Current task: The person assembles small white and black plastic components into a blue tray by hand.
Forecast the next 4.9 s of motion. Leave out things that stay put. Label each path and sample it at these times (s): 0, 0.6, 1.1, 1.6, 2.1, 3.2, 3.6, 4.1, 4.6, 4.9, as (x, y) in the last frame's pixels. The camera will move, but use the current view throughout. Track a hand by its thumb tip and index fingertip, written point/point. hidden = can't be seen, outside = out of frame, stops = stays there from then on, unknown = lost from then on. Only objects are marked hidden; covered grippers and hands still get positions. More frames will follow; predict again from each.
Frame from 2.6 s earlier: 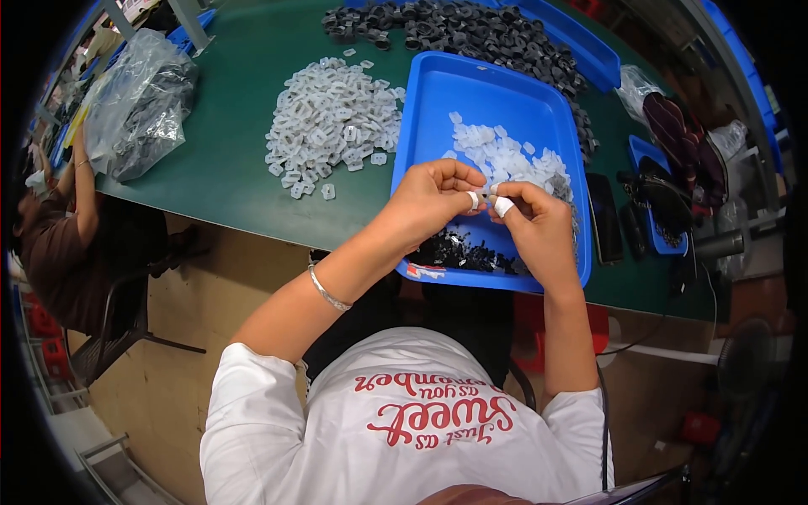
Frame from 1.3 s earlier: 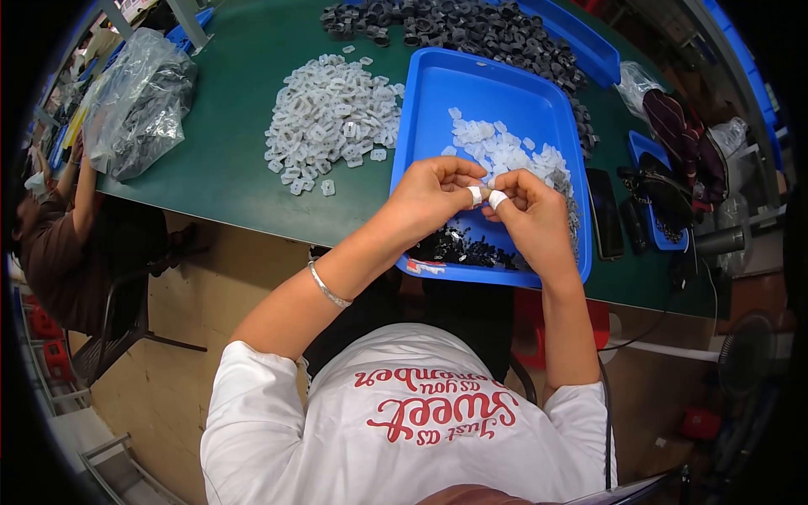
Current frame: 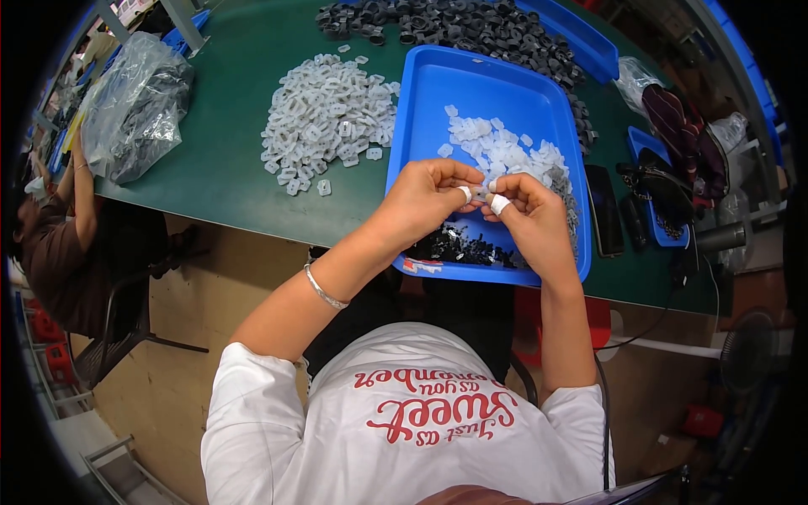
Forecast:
small translucent white plastic housing: hidden hidden hidden hidden hidden (476, 192) (476, 191) (481, 195) (480, 205) (482, 208)
left hand: (473, 192)/(479, 181) (471, 193)/(479, 183) (477, 198)/(482, 182) (302, 75)/(310, 60) (472, 191)/(479, 176) (470, 199)/(479, 188) (463, 195)/(477, 181) (470, 195)/(477, 187) (473, 204)/(481, 187) (476, 205)/(483, 188)
right hand: (497, 201)/(490, 191) (494, 200)/(489, 192) (491, 199)/(487, 192) (515, 229)/(513, 220) (494, 245)/(487, 240) (500, 219)/(499, 214) (499, 235)/(491, 227) (500, 210)/(501, 193) (490, 206)/(498, 179) (485, 215)/(493, 187)

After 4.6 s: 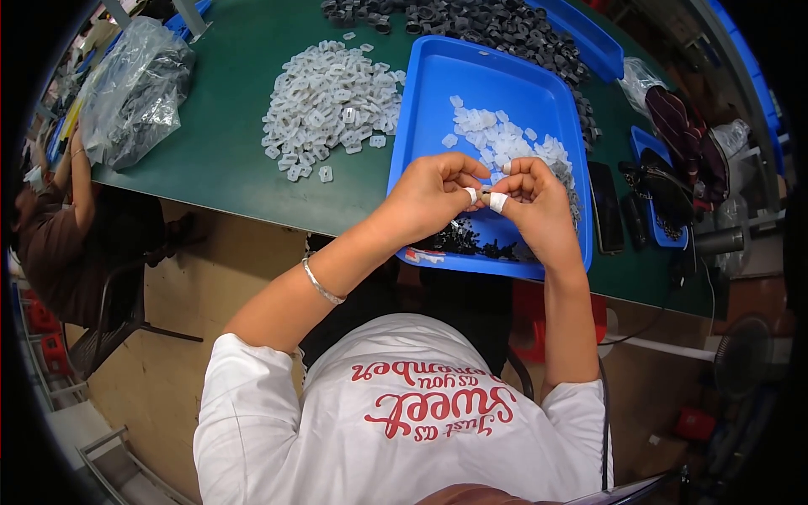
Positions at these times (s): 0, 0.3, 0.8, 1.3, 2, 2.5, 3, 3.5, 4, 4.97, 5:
left hand: (476, 195)/(485, 178) (479, 196)/(486, 179) (481, 192)/(484, 190) (477, 191)/(486, 186) (474, 189)/(485, 179) (471, 192)/(484, 179) (470, 192)/(484, 172) (477, 186)/(485, 174) (481, 185)/(485, 176) (498, 182)/(507, 168) (505, 186)/(514, 172)
right hand: (494, 198)/(502, 171) (488, 207)/(497, 179) (555, 214)/(551, 205) (561, 207)/(556, 198) (508, 197)/(502, 189) (492, 197)/(494, 182) (492, 197)/(496, 182) (492, 193)/(493, 184) (498, 192)/(495, 183) (544, 195)/(543, 178) (537, 197)/(534, 179)

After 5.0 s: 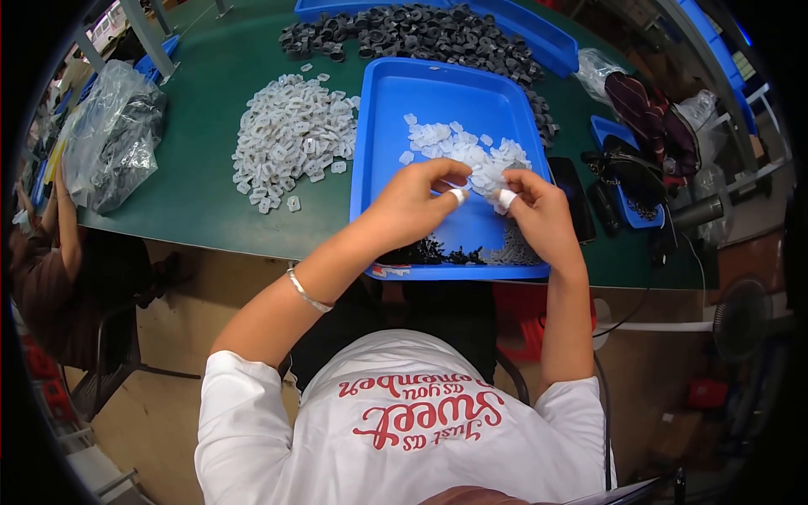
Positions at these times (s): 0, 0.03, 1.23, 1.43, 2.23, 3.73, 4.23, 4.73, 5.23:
small translucent white plastic housing: hidden hidden hidden (454, 180) (456, 188) (459, 193) (460, 195) (439, 168) (440, 166)
left hand: (455, 191)/(463, 177) (463, 194)/(471, 179) (447, 171)/(454, 171) (457, 185)/(464, 180) (452, 201)/(457, 180) (446, 194)/(457, 181) (453, 197)/(457, 177) (438, 167)/(435, 156) (436, 171)/(440, 158)
right hand: (505, 197)/(502, 181) (497, 200)/(493, 183) (474, 252)/(468, 246) (472, 238)/(468, 233) (473, 195)/(469, 184) (469, 197)/(478, 183) (475, 195)/(475, 178) (455, 214)/(448, 204) (458, 235)/(450, 229)

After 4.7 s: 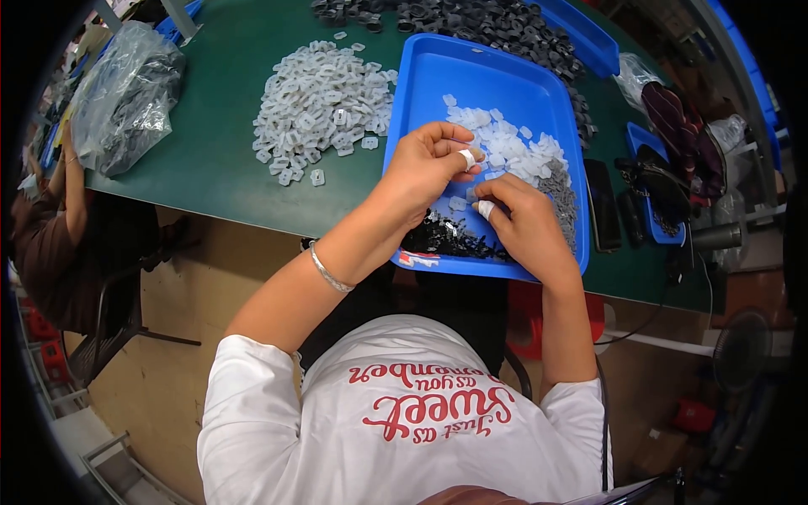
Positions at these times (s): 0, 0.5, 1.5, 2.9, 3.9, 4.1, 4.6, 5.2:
small translucent white plastic housing: (477, 155) (478, 154) (477, 165) (489, 177) hidden hidden hidden hidden
left hand: (477, 154)/(474, 142) (474, 158)/(479, 145) (474, 169)/(474, 155) (480, 172)/(483, 161) (307, 90)/(310, 77) (403, 145)/(411, 126) (455, 186)/(463, 177) (481, 178)/(484, 173)
right hand: (489, 206)/(483, 195) (489, 228)/(481, 221) (501, 178)/(498, 168) (503, 178)/(499, 173) (477, 219)/(472, 212) (479, 216)/(473, 210) (496, 198)/(499, 190) (504, 194)/(509, 177)

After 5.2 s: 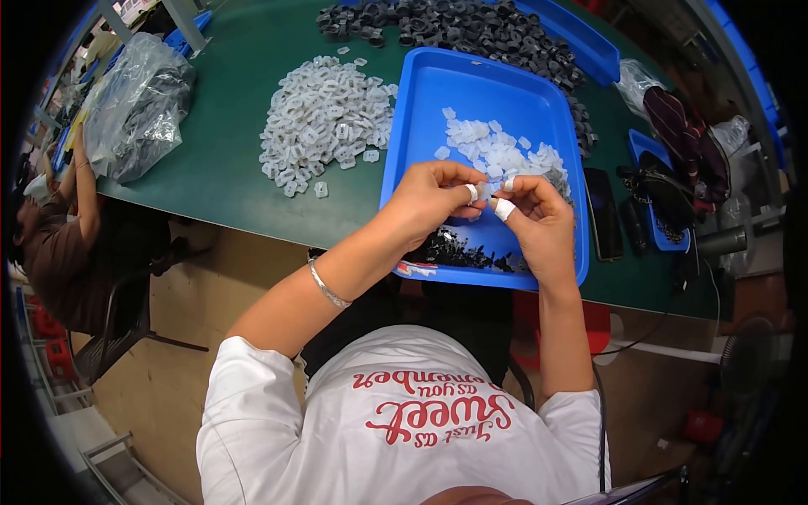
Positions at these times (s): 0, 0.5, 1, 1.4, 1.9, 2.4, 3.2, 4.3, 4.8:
tiny black plastic insert: (494, 197) (489, 196) (484, 196) (484, 198) hidden hidden hidden (477, 195) hidden
left hand: (478, 189)/(481, 184) (473, 191)/(483, 182) (476, 193)/(480, 175) (477, 196)/(480, 181) (484, 208)/(486, 191) (483, 201)/(484, 189) (478, 196)/(480, 190) (470, 194)/(473, 182) (483, 203)/(498, 192)
right hand: (501, 204)/(505, 188) (498, 204)/(498, 186) (504, 199)/(509, 176) (503, 202)/(509, 179) (510, 214)/(507, 188) (534, 259)/(531, 250) (537, 245)/(533, 233) (510, 192)/(500, 181) (505, 182)/(503, 175)

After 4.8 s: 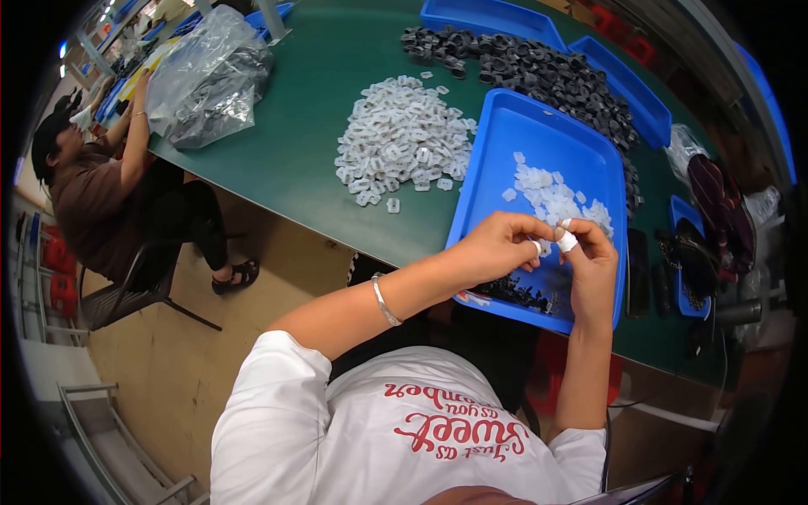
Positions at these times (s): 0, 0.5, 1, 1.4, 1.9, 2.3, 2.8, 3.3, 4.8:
small translucent white plastic housing: (545, 247) (541, 243) (535, 233) (541, 236) (543, 239) (538, 233) (540, 237) (537, 234) hidden
left hand: (541, 248)/(555, 240) (533, 243)/(541, 235) (528, 234)/(534, 220) (537, 235)/(537, 221) (540, 237)/(542, 218) (533, 231)/(535, 215) (531, 234)/(536, 217) (529, 231)/(537, 218) (521, 254)/(534, 251)
right hand: (563, 232)/(562, 226) (561, 237)/(561, 223) (556, 234)/(551, 226) (552, 232)/(550, 228) (554, 232)/(561, 226) (552, 233)/(553, 226) (552, 238)/(554, 229) (551, 239)/(553, 231) (537, 293)/(531, 285)

